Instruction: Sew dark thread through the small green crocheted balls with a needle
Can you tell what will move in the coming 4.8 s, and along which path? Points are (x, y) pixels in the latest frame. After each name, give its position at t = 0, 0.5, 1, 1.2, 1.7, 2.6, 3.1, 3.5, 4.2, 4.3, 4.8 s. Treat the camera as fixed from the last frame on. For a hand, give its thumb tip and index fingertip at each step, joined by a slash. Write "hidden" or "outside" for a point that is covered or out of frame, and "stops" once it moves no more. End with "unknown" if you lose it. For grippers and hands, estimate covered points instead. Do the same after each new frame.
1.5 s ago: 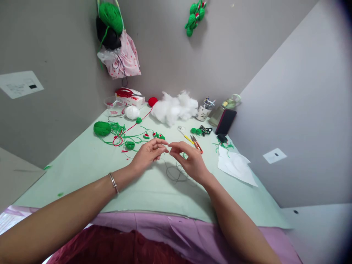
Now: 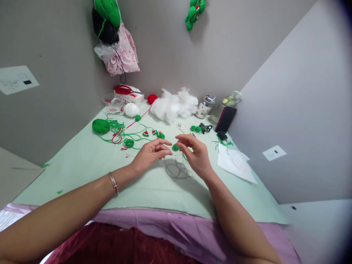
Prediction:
dark thread: (176, 169) (176, 169) (175, 169) (176, 169) (176, 169) (177, 169) (172, 161) (166, 158) (184, 143) (186, 143) (164, 158)
left hand: (171, 151)/(171, 146) (170, 150)/(171, 143) (171, 152)/(172, 144) (171, 152)/(171, 145) (169, 148)/(168, 142) (173, 152)/(171, 155) (169, 146)/(166, 150) (169, 148)/(165, 152) (168, 148)/(166, 152) (167, 148)/(165, 152) (169, 151)/(167, 155)
right hand: (178, 144)/(175, 140) (171, 150)/(171, 152) (171, 149)/(169, 150) (171, 148)/(171, 154) (173, 146)/(172, 148) (185, 137)/(185, 140) (238, 127)/(233, 136) (194, 137)/(191, 132) (227, 130)/(224, 134) (231, 134)/(230, 138) (169, 157)/(165, 155)

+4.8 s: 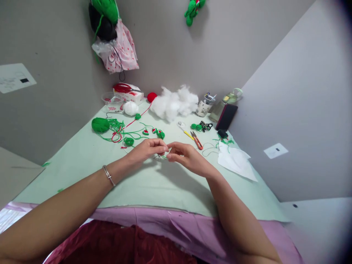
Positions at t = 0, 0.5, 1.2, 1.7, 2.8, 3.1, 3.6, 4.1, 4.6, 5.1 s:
small green crocheted ball: (176, 146) (176, 146) (176, 146) (176, 146) (176, 146) (176, 146) (176, 146) (176, 146) (176, 146) (135, 146)
dark thread: (163, 156) (183, 137) (173, 118) (175, 119) (185, 120) (182, 120) (182, 121) (181, 127) (186, 127) (189, 128)
left hand: (168, 149)/(166, 153) (167, 145)/(163, 148) (127, 111)/(126, 111) (118, 111)/(119, 110) (82, 86)/(92, 107) (90, 91)/(89, 92) (94, 97)/(87, 99) (146, 121)/(144, 116) (152, 124)/(152, 132) (151, 124)/(152, 132)
right hand: (168, 155)/(164, 153) (209, 126)/(208, 131) (221, 122)/(221, 126) (228, 121)/(228, 125) (251, 135)/(253, 139) (251, 133)/(251, 138) (257, 134)/(253, 133) (202, 133)/(202, 135) (221, 128)/(220, 131) (220, 129)/(221, 126)

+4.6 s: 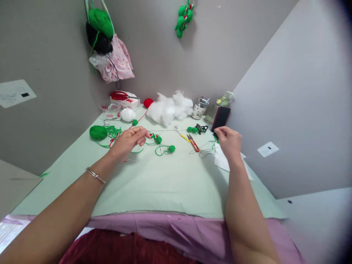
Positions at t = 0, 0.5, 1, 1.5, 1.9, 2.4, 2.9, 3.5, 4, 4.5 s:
small green crocheted ball: (172, 149) (133, 152) (143, 152) (152, 157) (157, 162) (164, 149) (145, 144) hidden hidden hidden
dark thread: (181, 131) (184, 132) (172, 140) (179, 150) (206, 153) (208, 151) (183, 149) (205, 152) stops
left hand: (148, 130)/(149, 138) (147, 129)/(149, 137) (156, 140)/(155, 148) (161, 148)/(161, 154) (164, 155)/(163, 158) (162, 153)/(166, 144) (152, 140)/(155, 141) (161, 144)/(160, 154) (159, 142)/(156, 152) (163, 148)/(160, 154)
right hand: (215, 130)/(214, 133) (214, 131)/(215, 128) (180, 141)/(179, 146) (185, 139)/(184, 131) (167, 153)/(168, 158) (179, 142)/(180, 147) (192, 134)/(192, 138) (170, 147)/(172, 152) (165, 150)/(167, 156) (165, 151)/(165, 154)

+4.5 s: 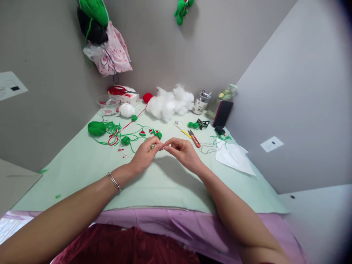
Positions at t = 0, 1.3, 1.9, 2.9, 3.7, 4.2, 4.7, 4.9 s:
left hand: (163, 143)/(160, 150) (156, 147)/(155, 153) (162, 148)/(161, 150) (162, 142)/(161, 144) (164, 143)/(161, 147) (166, 144)/(163, 149) (170, 149)/(168, 152) (170, 148)/(167, 152)
right hand: (165, 147)/(166, 150) (171, 143)/(171, 147) (167, 146)/(167, 150) (172, 138)/(172, 144) (174, 140)/(175, 146) (168, 146)/(168, 149) stops

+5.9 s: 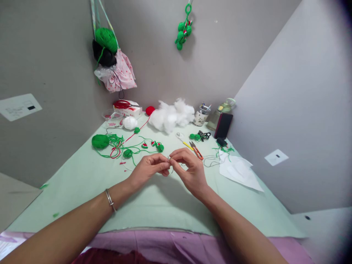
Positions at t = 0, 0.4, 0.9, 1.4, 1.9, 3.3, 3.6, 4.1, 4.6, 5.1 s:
left hand: (172, 164)/(170, 167) (172, 164)/(169, 168) (171, 165)/(169, 167) (170, 165)/(169, 167) (170, 165)/(168, 167) (168, 159)/(165, 161) (167, 159)/(166, 161) (171, 164)/(171, 165) stops

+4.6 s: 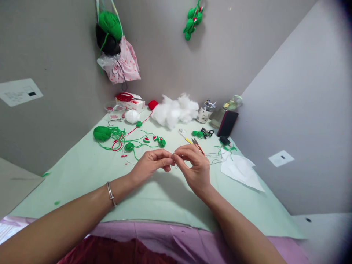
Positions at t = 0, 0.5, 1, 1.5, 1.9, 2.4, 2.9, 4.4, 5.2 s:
dark thread: (215, 158) (215, 157) (215, 158) (215, 158) (215, 158) (215, 158) (214, 158) (178, 153) (175, 151)
left hand: (174, 160)/(174, 162) (175, 160)/(174, 162) (174, 161)/(174, 163) (174, 162)/(173, 164) (174, 161)/(174, 163) (174, 160)/(173, 164) (174, 166)/(173, 169) (104, 112)/(99, 111) (164, 149)/(163, 150)
right hand: (176, 156)/(174, 158) (177, 156)/(174, 159) (177, 156)/(174, 159) (176, 156)/(173, 158) (174, 156)/(172, 158) (174, 157)/(172, 157) (174, 156)/(174, 159) (211, 151)/(208, 152) (185, 154)/(184, 156)

